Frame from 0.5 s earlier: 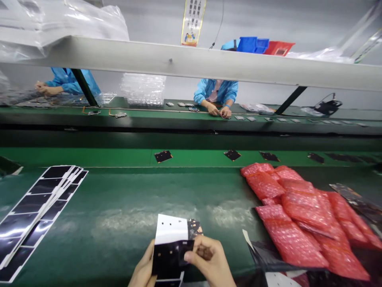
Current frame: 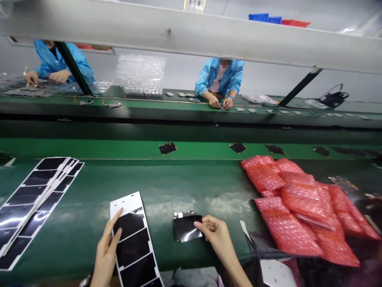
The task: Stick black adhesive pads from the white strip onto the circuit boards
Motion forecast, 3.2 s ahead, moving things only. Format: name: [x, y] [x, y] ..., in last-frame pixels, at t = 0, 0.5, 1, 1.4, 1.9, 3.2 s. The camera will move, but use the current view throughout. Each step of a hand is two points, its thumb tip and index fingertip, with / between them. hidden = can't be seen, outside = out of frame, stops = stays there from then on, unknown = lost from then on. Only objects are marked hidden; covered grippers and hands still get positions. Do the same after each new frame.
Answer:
black adhesive pad: [188, 228] [187, 227] [188, 228] [188, 227] [188, 227] [187, 209]
circuit board: [186, 222] [186, 222] [186, 222] [186, 222] [186, 222] [179, 209]
left hand: [120, 225]/[120, 210] [119, 226]/[117, 211] [119, 226]/[118, 211] [119, 226]/[116, 211] [119, 225]/[117, 211] [116, 228]/[110, 213]
right hand: [194, 221]/[203, 230] [194, 220]/[202, 230] [194, 221]/[202, 231] [194, 221]/[202, 231] [194, 221]/[201, 231] [178, 238]/[178, 216]

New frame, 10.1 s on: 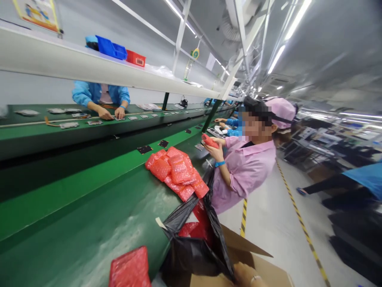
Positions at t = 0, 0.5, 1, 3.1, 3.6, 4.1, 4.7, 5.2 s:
red bubble wrap packet: [130, 269] [127, 263] [124, 258] hidden hidden hidden hidden hidden
circuit board with silver shield: hidden hidden hidden outside outside outside outside [42, 279]
circuit board with silver shield: hidden hidden hidden [139, 210] [139, 210] [130, 221] outside outside

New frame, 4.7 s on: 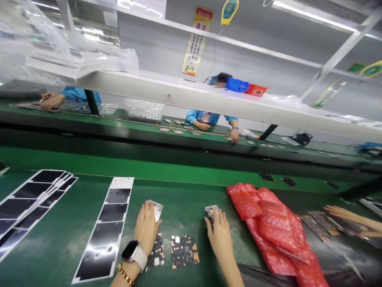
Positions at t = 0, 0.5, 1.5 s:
circuit board with silver shield: [213, 214] [215, 217] [180, 215]
left hand: [155, 217]/[153, 203] [155, 215]/[155, 213] [150, 227]/[158, 214]
right hand: [208, 221]/[209, 210] [225, 222]/[215, 208] [174, 241]/[173, 215]

